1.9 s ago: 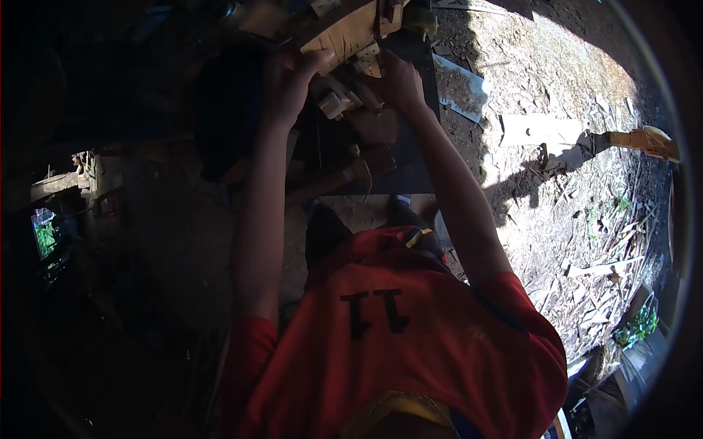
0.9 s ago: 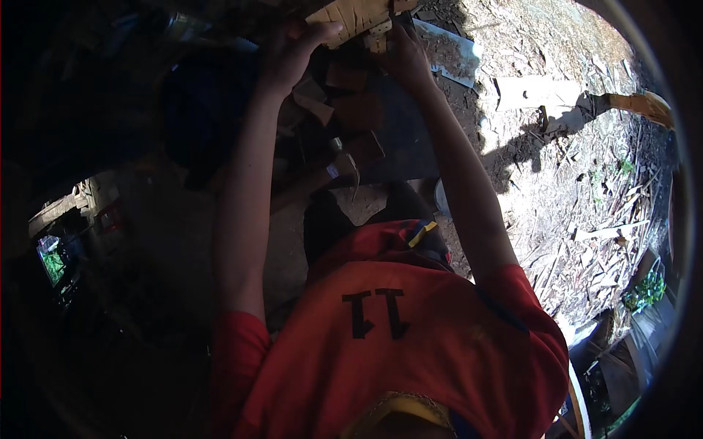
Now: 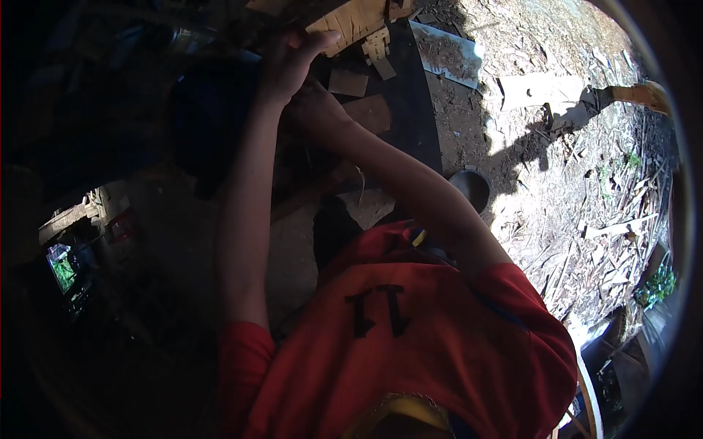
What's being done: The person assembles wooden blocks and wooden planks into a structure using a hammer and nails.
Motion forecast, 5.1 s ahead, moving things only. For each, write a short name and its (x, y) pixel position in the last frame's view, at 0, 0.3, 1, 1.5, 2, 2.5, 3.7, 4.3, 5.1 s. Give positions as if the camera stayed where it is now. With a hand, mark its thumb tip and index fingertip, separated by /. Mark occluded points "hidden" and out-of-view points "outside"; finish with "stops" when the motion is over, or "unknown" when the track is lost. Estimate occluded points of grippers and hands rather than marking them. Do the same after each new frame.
large wooden robot figure: (354, 20) (357, 17) (362, 18) (349, 19) (323, 50) hidden (350, 16) (348, 9) (347, 10)
small wooden figure with thin legs: hidden hidden (299, 120) (313, 104) (326, 102) (325, 101) (332, 74) (328, 78) (326, 77)
left hand: (333, 37)/(336, 28) (333, 37)/(336, 30) (340, 37)/(344, 28) (325, 33)/(329, 28) (298, 30)/(305, 17) (306, 37)/(307, 13) (332, 20)/(336, 9) (330, 23)/(330, 9) (328, 25)/(329, 12)
right hand: (294, 118)/(288, 105) (310, 111)/(308, 101) (302, 117)/(298, 95) (329, 115)/(323, 79) (341, 116)/(332, 81) (335, 116)/(331, 82) (332, 102)/(324, 73) (330, 100)/(323, 71) (332, 97)/(326, 68)

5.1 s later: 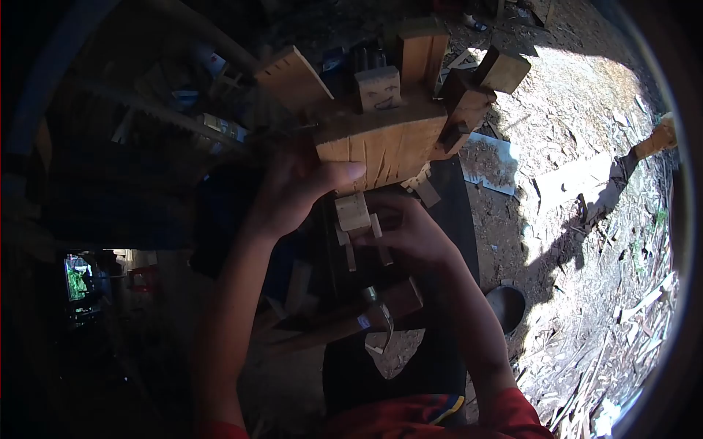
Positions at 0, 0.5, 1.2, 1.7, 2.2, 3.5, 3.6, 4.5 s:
large wooden robot figure: (382, 140) (367, 165) (353, 192) (356, 191) (353, 187) (337, 197) (339, 200) (342, 211)
small wooden figure with thin legs: (356, 219) (359, 233) (355, 244) stops
small brown wooden block: hidden hidden (394, 215) (405, 219) (441, 173) (438, 180) (438, 180) hidden
square brown wooden board: hidden hidden hidden (423, 258) (423, 258) (419, 260) (420, 258) (433, 185)
wooden head block with drawn face: (378, 89) (344, 125) hidden hidden (299, 139) (280, 151) (285, 152) hidden
left hand: (356, 166)/(360, 139) (343, 204)/(346, 166) (330, 226)/(329, 185) (332, 226)/(331, 188) (328, 222)/(321, 183) (316, 228)/(307, 190) (319, 229)/(310, 191) (323, 230)/(323, 204)
right hand: (362, 245)/(359, 203) (368, 248)/(366, 206) (412, 223)/(418, 207) (424, 234)/(426, 206) (444, 187)/(459, 158) (423, 273)/(431, 228) (425, 277)/(434, 236) (399, 253)/(406, 242)

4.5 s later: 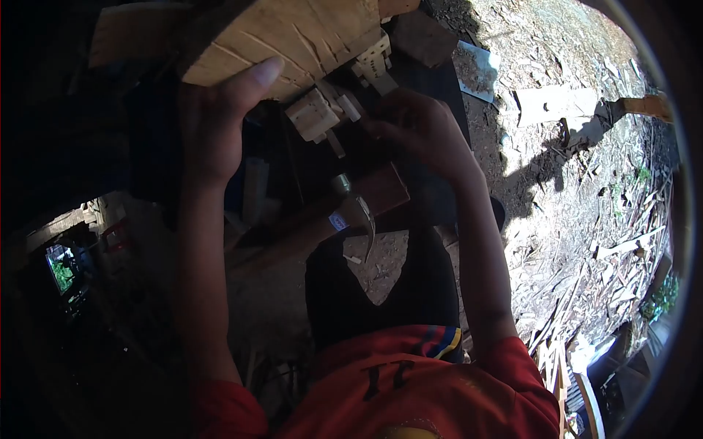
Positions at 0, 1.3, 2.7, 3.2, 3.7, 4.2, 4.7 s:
large wooden robot figure: (291, 38) (287, 51) (284, 43) (279, 33) (276, 20) (282, 24) (269, 38)
small wooden figure with thin legs: (320, 114) (326, 113) (330, 109) (333, 111) (336, 107) (341, 104) (345, 97)
left hand: (261, 65)/(263, 38) (250, 73)/(241, 33) (282, 71)/(276, 40) (290, 78)/(284, 44) (280, 67)/(278, 40) (278, 77)/(267, 45) (193, 142)/(167, 103)
right hand: (378, 125)/(385, 113) (344, 148)/(380, 117) (366, 131)/(378, 120) (361, 132)/(377, 119) (361, 138)/(376, 118) (365, 141)/(375, 121) (366, 140)/(376, 123)

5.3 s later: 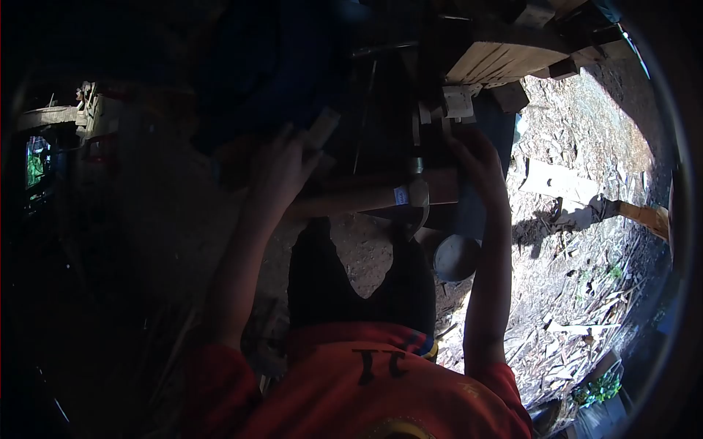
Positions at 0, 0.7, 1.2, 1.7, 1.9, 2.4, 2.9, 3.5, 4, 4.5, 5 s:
small wooden figure with thin legs: (450, 105) (462, 97) stops
pale notched wooden arm piece: (319, 132) (313, 101) (362, 41) (379, 36) (383, 43) (370, 41) (381, 39) (354, 54) (365, 41) (370, 34) (379, 34)
left hand: (313, 150)/(300, 137) (287, 100)/(300, 60) (384, 60)/(355, 2) (401, 51)/(381, 4) (414, 49)/outside (387, 60)/outside (408, 35)/outside (420, 51)/outside (389, 52)/(373, 8) (404, 53)/(389, 19) (417, 50)/(405, 29)
right hand: (453, 143)/(455, 134) (537, 141)/(556, 133) (515, 81)/(566, 49) (510, 79)/(528, 38) (511, 80)/(529, 39) (508, 85)/(524, 42) (511, 84)/(524, 49) (511, 83)/(523, 50) (511, 78)/(525, 46) (510, 77)/(525, 46) (517, 84)/(529, 48)

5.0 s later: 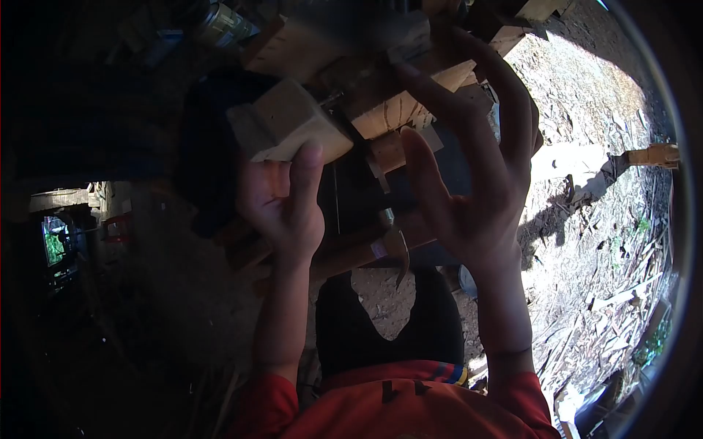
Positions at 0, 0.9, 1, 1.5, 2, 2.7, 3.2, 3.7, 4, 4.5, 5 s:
large wooden robot figure: (404, 93) (408, 84) (405, 83) (399, 77) (372, 91) (397, 79) (398, 85) (428, 80) stops
pale notched wooden arm piece: (288, 124) (292, 118) (288, 117) (280, 105) (295, 105) (322, 111) (323, 120) (321, 127) (327, 115) (325, 116) (322, 125)
left hand: (299, 150)/(289, 127) (322, 153)/(288, 107) (317, 152)/(283, 107) (308, 143)/(280, 99) (318, 137)/(288, 95) (342, 147)/(309, 113) (342, 155)/(308, 114) (350, 159)/(309, 112) (349, 156)/(306, 111) (349, 154)/(308, 112) (346, 157)/(310, 121)
right hand: (434, 119)/(421, 78) (381, 144)/(435, 53) (383, 146)/(427, 56) (368, 128)/(405, 37) (349, 45)/(351, 32) (344, 45)/outside (355, 33)/(353, 23) (315, 58)/(308, 32) (331, 27)/(325, 2) outside (469, 129)/(498, 89)

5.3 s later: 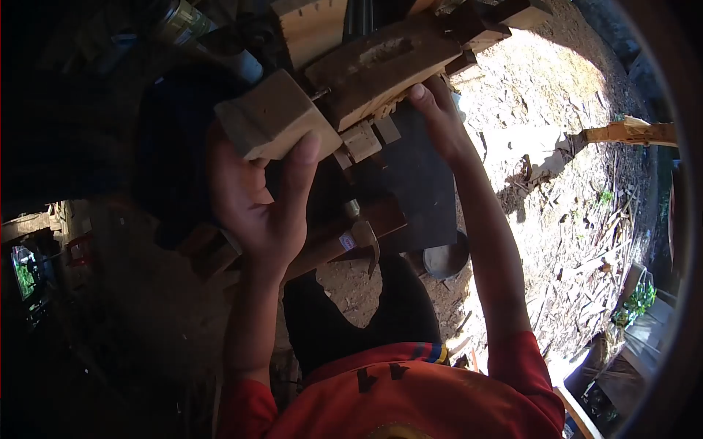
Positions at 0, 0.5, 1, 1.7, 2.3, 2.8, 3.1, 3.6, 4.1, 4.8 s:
large wooden robot figure: (384, 71) (378, 67) (370, 64) (361, 67) (363, 59) (375, 64) (377, 68) stops
pale notched wooden arm piece: (275, 119) (278, 119) (267, 113) (258, 110) (250, 112) (260, 117) (261, 116) (272, 127) (267, 133) (265, 134)
left hand: (311, 148)/(266, 108) (301, 145)/(258, 104) (288, 139)/(255, 97) (260, 129)/(240, 97) (323, 121)/(239, 87) (340, 128)/(252, 80) (344, 121)/(267, 68) (342, 118)/(265, 69) (332, 122)/(267, 71) (335, 124)/(269, 72)
right hand: (404, 86)/(403, 68) (416, 68)/(381, 73) (417, 63)/(386, 83) (414, 61)/(381, 65) (404, 64)/(385, 48) (417, 67)/(397, 53) (429, 71)/(404, 58) (388, 132)/(406, 95) (380, 130)/(399, 95) (370, 129)/(391, 95)

